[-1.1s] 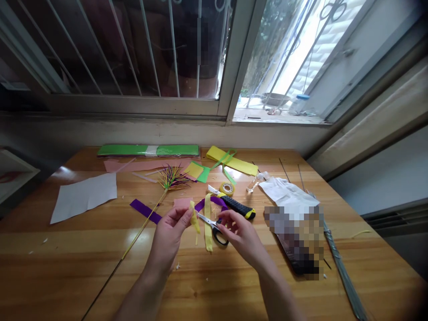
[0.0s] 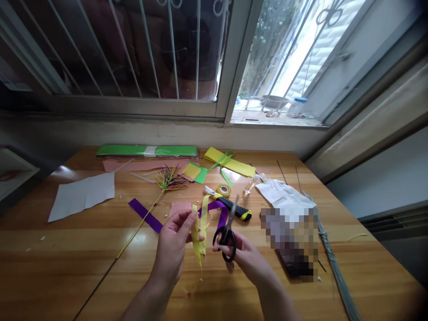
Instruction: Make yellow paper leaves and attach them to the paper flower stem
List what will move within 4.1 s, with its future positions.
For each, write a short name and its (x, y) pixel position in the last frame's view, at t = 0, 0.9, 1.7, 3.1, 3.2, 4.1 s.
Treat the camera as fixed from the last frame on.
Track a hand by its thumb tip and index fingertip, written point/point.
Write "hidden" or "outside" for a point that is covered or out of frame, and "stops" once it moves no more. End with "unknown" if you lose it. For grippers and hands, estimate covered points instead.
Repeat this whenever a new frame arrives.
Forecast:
yellow paper leaf: (197, 235) (197, 245) (196, 244) (192, 252) (199, 240) (199, 252)
black-handled scissors: (227, 232) (208, 253) (208, 251) (225, 202) (224, 201) (215, 259)
left hand: (197, 214)/(197, 214) (199, 219)/(196, 211) (200, 218)/(198, 212) (197, 220)/(211, 226) (205, 224)/(206, 227) (204, 226)/(203, 234)
right hand: (221, 246)/(217, 240) (214, 286)/(204, 272) (204, 275)/(208, 272) (202, 224)/(213, 214) (200, 224)/(212, 213) (222, 314)/(203, 274)

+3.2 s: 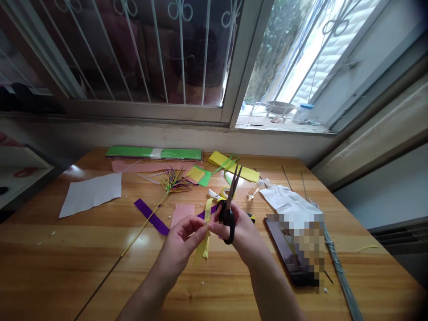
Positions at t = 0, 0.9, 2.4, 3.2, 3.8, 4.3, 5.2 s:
yellow paper leaf: (203, 241) (202, 253) (199, 256) (204, 255) (194, 245) (190, 237) (212, 214)
black-handled scissors: (229, 203) (219, 259) (225, 244) (227, 261) (223, 233) (221, 228) (221, 228)
left hand: (209, 226)/(210, 229) (208, 227)/(207, 235) (203, 225)/(204, 231) (211, 233)/(210, 244) (199, 219)/(198, 226) (196, 210)/(190, 207) (208, 242)/(208, 240)
right hand: (205, 225)/(216, 215) (225, 313)/(206, 275) (214, 250)/(220, 259) (228, 282)/(210, 272) (226, 243)/(231, 241) (214, 238)/(215, 227) (206, 221)/(208, 218)

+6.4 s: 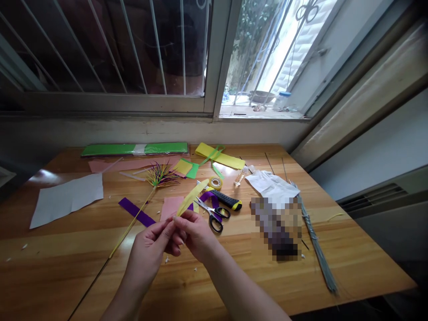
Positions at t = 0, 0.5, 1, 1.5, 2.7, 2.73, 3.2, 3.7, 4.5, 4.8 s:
yellow paper leaf: (192, 197) (183, 190) (183, 193) (189, 153) (197, 142) (195, 142) (186, 147) (192, 146) (182, 149) (181, 149)
multicolored paper flower on a long stem: (133, 222) (133, 222) (136, 215) (144, 191) (147, 187) (146, 187) (163, 183) (165, 183) (170, 190) (169, 191)
left hand: (178, 222)/(181, 233) (137, 214)/(138, 213) (142, 209)/(139, 212) (145, 174)/(148, 188) (142, 170)/(148, 181) (142, 171)/(147, 183) (160, 176)/(163, 182) (161, 175)/(168, 183) (172, 180)/(183, 188) (169, 179)/(181, 191)
right hand: (175, 218)/(172, 223) (172, 206)/(169, 209) (170, 209)/(171, 213) (166, 168)/(172, 177) (168, 165)/(178, 184) (168, 164)/(178, 184) (164, 166)/(170, 187) (162, 170)/(169, 187) (164, 172)/(176, 185) (164, 174)/(174, 185)

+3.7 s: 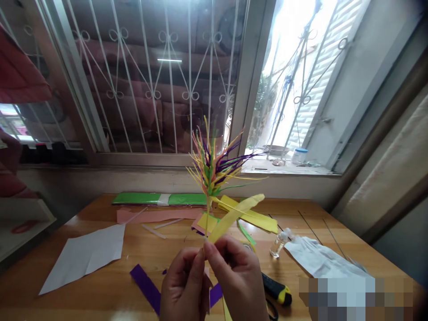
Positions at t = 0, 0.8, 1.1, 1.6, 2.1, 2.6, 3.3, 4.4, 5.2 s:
yellow paper leaf: (233, 216) (221, 217) (220, 216) (214, 213) (220, 213) (203, 216) (185, 197) (204, 213) (200, 223)
yellow crepe paper strip: (227, 312) (227, 312) (227, 312) (227, 312) (227, 312) (227, 312) (227, 312) (222, 311) (227, 286)
multicolored paper flower on a long stem: (204, 259) (209, 270) (207, 271) (201, 266) (198, 267) (180, 269) (170, 265) (182, 269) (176, 269)
left hand: (204, 251)/(206, 258) (216, 258)/(223, 267) (211, 256)/(221, 272) (206, 249)/(206, 260) (206, 249)/(208, 247) (191, 246)/(191, 247) (177, 237)/(179, 233) (194, 240)/(194, 240) (190, 240)/(190, 241)
right hand: (205, 242)/(208, 264) (204, 244)/(216, 262) (203, 246)/(213, 261) (204, 234)/(205, 252) (204, 237)/(203, 248) (213, 249)/(210, 241) (247, 290)/(246, 289) (225, 313)/(236, 314) (258, 319)/outside

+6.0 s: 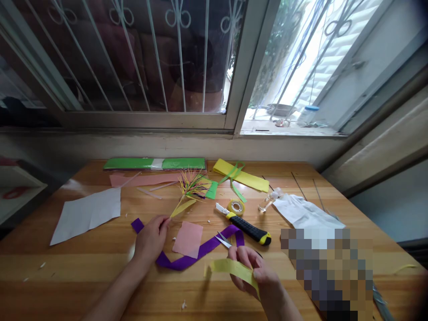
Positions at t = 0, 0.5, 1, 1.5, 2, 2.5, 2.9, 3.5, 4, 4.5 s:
yellow paper leaf: (183, 208) (183, 213) (182, 213) (184, 217) (184, 217) (184, 217) (184, 217) hidden hidden hidden
yellow crepe paper strip: (235, 268) (250, 287) (265, 303) (280, 281) (232, 256) (227, 244) (230, 241) (226, 246) (223, 226) (209, 221)
black-handled scissors: (229, 246) (229, 246) (229, 246) (229, 246) (229, 246) (229, 246) (240, 255) (253, 270) (259, 263) (229, 294)
multicolored paper flower on a long stem: (160, 232) (159, 238) (158, 245) (151, 249) stops
left hand: (168, 219)/(171, 220) (167, 226)/(169, 227) (169, 227)/(170, 226) (175, 234)/(170, 222) (210, 231)/(208, 227) (213, 226)/(209, 221) (214, 223)/(213, 219) (208, 213)/(207, 211) (207, 210)/(204, 203) (193, 212)/(188, 198)
right hand: (257, 278)/(252, 272) (264, 293)/(253, 284) (268, 299)/(255, 288) (259, 276)/(257, 276) (224, 270)/(236, 276) (266, 269)/(251, 251) (262, 267)/(254, 251) (260, 284)/(257, 280) (277, 271)/(239, 271) (229, 300)/outside

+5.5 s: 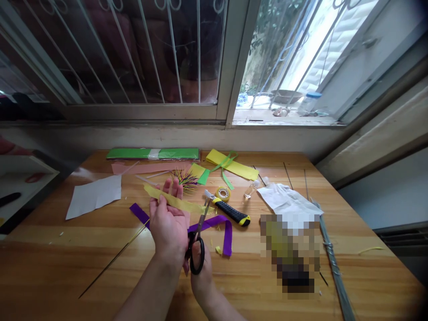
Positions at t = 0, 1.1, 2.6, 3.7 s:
yellow crepe paper strip: (175, 201) (182, 210) (182, 218) (182, 220)
black-handled scissors: (199, 233) (316, 258) (189, 270) (193, 260)
left hand: (166, 195)/(162, 185) (177, 202)/(178, 194) (186, 208)/(181, 191) (184, 204)/(183, 194)
right hand: (196, 240)/(183, 254) (299, 255)/(292, 249) (219, 311)/(205, 304) (216, 276)/(208, 283)

